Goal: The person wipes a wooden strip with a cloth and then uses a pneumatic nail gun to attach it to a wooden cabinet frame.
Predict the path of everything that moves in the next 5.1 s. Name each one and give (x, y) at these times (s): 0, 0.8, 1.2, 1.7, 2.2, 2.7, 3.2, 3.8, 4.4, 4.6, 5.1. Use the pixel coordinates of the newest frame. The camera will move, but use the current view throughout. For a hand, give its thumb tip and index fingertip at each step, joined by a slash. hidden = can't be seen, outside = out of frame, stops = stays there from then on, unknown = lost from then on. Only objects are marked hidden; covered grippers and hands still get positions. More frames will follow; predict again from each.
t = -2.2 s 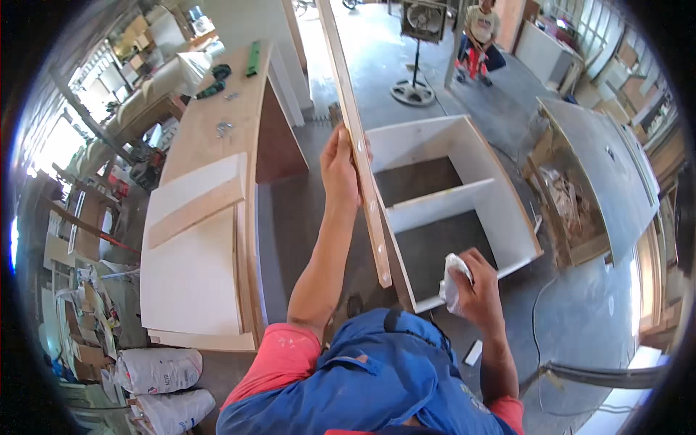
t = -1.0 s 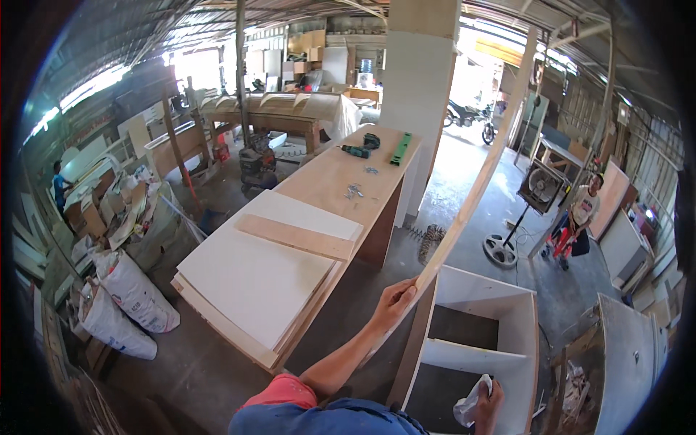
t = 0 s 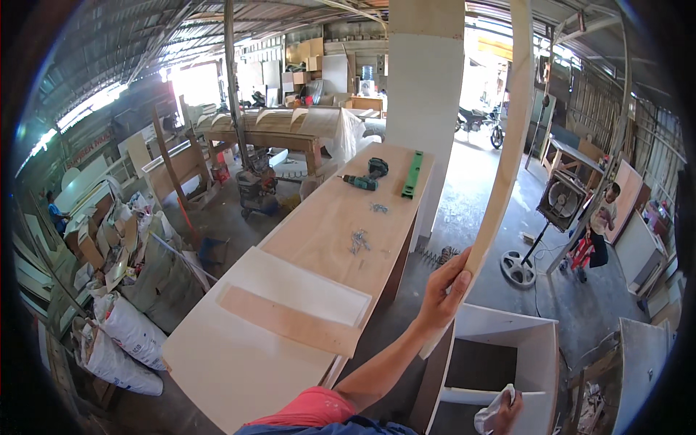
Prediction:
long wooden strip: (498, 201) (471, 160) (466, 144) (448, 148) (466, 156) (496, 169) (519, 180) (530, 174) (544, 174) (548, 175) (545, 170)
crumpled white cloth: (493, 413) (516, 306) (513, 286) (510, 243) (508, 225) (510, 189) (512, 188) (518, 183) (533, 178) (539, 178) (550, 178)
left hand: (467, 273)/(470, 247) (475, 201)/(465, 183) (467, 177)/(462, 162) (455, 170)/(447, 158) (467, 171)/(462, 161) (483, 194)/(487, 182) (488, 207)/(498, 195) (491, 208)/(498, 202) (488, 215)/(497, 207) (487, 217)/(496, 210) (482, 215)/(490, 211)
right hand: (503, 390)/(504, 390) (523, 290)/(522, 294) (516, 270)/(518, 274) (514, 233)/(515, 237) (509, 218)/(509, 219) (509, 184)/(510, 186) (512, 182)/(513, 185) (519, 176)/(520, 179) (534, 169)/(536, 173) (541, 169)/(543, 173) (552, 168)/(554, 172)

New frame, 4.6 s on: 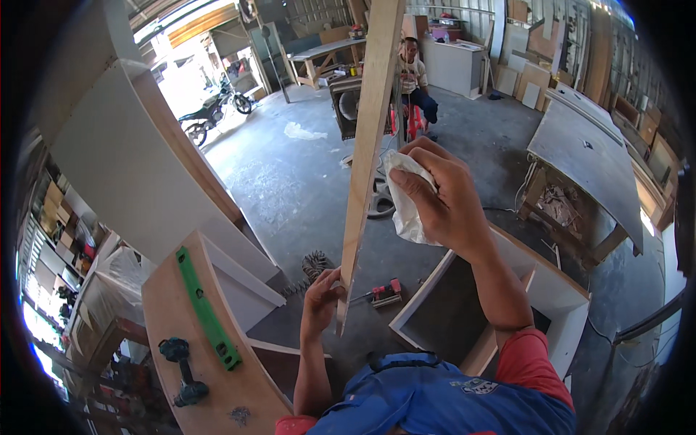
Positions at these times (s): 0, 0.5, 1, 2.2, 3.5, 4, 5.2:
long wooden strip: (370, 125) (355, 120) (356, 112) (417, 119) (404, 124) (360, 136) (321, 172)
crumpled white cloth: (407, 196) (435, 179) (446, 203) (478, 146) (490, 120) (462, 180) (376, 318)
left hand: (344, 289)/(346, 266) (334, 289)/(338, 271) (322, 286)/(334, 274) (330, 286)/(337, 292) (331, 287)/(340, 295) (322, 283)/(333, 294) (313, 274)/(332, 267)
right hand: (396, 173)/(400, 170) (426, 148)/(428, 148) (436, 162)/(430, 169) (458, 94)/(459, 98) (484, 91)/(488, 87) (456, 177)/(465, 174) (363, 302)/(370, 300)

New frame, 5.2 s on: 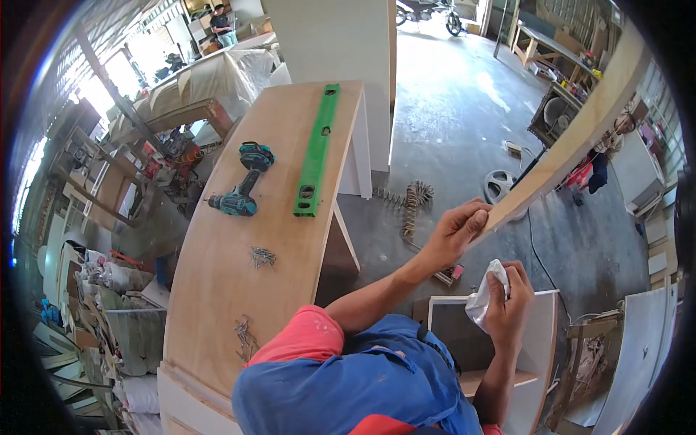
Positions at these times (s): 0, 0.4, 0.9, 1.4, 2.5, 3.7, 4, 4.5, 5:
long wooden strip: (565, 150) (499, 174) (513, 186) (503, 187) (379, 128) (441, 158) (447, 153) (351, 160) (341, 171)
crumpled white cloth: (486, 294) (496, 255) (494, 247) (507, 250) (504, 322) (467, 257) (486, 250) (514, 313) (478, 325)
left hand: (486, 212)/(497, 221) (476, 192)/(490, 202) (483, 204)/(499, 208) (479, 205)/(494, 203) (368, 145)/(388, 130) (422, 157)/(435, 136) (431, 168)/(437, 140) (315, 137)/(334, 134) (297, 129)/(304, 118)
right hand: (493, 272)/(496, 276) (496, 257)/(504, 254) (491, 254)/(500, 252) (505, 247)/(511, 247) (516, 301)/(517, 298) (473, 265)/(479, 258) (488, 260)/(495, 252) (522, 297)/(524, 297) (479, 319)/(485, 317)

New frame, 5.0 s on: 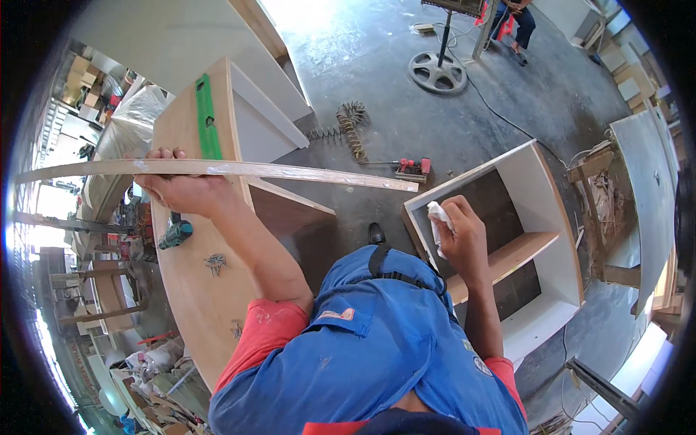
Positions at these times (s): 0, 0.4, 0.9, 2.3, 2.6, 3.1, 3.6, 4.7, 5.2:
long wooden strip: (196, 167) (194, 171) (193, 179) (218, 158) (208, 159) (178, 196) (133, 258) (328, 432) (315, 318)
crumpled white cloth: (438, 225) (418, 208) (414, 209) (434, 216) (440, 226) (449, 241) (449, 238) (176, 129) (175, 147)
left hand: (136, 170)/(141, 154) (126, 177)/(127, 149) (120, 195)/(118, 157) (150, 169)/(151, 134) (158, 161)/(156, 135) (131, 202)/(127, 177) (90, 274)/(79, 258) outside outside
right hand: (435, 218)/(440, 213) (420, 215)/(425, 207) (417, 215)/(422, 206) (433, 214)/(437, 205) (440, 218)/(445, 216) (458, 231)/(460, 234) (450, 231)/(455, 228) (172, 124)/(176, 119) (183, 153)/(174, 143)

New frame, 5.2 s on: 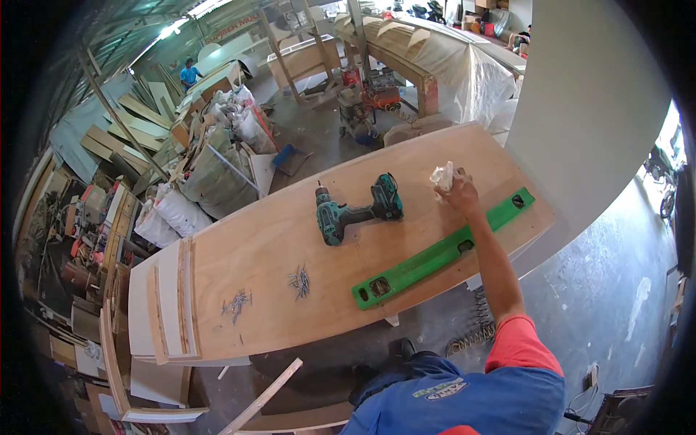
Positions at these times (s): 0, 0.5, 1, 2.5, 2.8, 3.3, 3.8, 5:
long wooden strip: (241, 419) outside outside (310, 414) (300, 419) (307, 405) (312, 397) (309, 393)
left hand: outside outside outside outside outside (287, 434)/outside (299, 424)/(299, 429) (306, 417)/(306, 421)
right hand: (437, 187)/(448, 169) (469, 185)/(472, 173) (228, 339)/(224, 336) (206, 431)/(202, 428) (210, 426)/(209, 434) (221, 424)/(221, 422) (232, 422)/(230, 420) (230, 421)/(235, 429)

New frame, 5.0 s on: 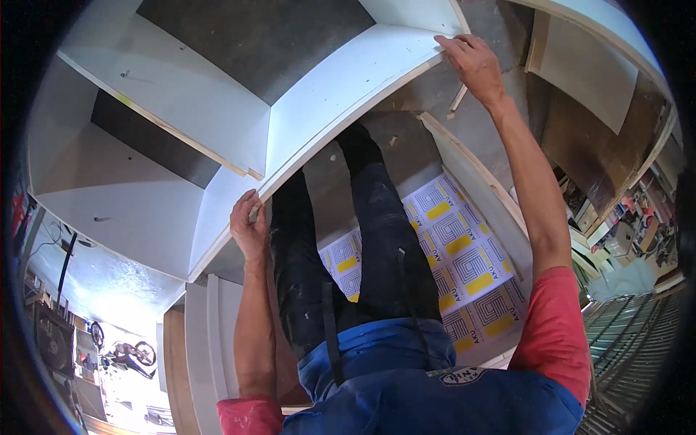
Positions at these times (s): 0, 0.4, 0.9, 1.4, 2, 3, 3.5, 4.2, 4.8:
long wooden strip: (294, 166) (289, 172) (290, 177) (291, 170) (258, 149) stops
red pneumatic nail gun: hidden hidden hidden hidden hidden (159, 257) (159, 257) (155, 199) (167, 185)
left hand: (262, 205)/(257, 197) (262, 203)/(257, 195) (264, 202)/(259, 193) (262, 201)/(253, 184) (263, 235)/(246, 218) (247, 283)/(241, 280) (179, 272)/(173, 260) (166, 205)/(159, 211) (169, 196)/(169, 196)
right hand: (454, 54)/(438, 35) (456, 54)/(439, 36) (455, 54)/(437, 35) (458, 52)/(437, 31) (438, 208)/(444, 197) (325, 109)/(324, 92) (213, 255)/(202, 251) (263, 241)/(259, 234) (281, 228)/(273, 224)

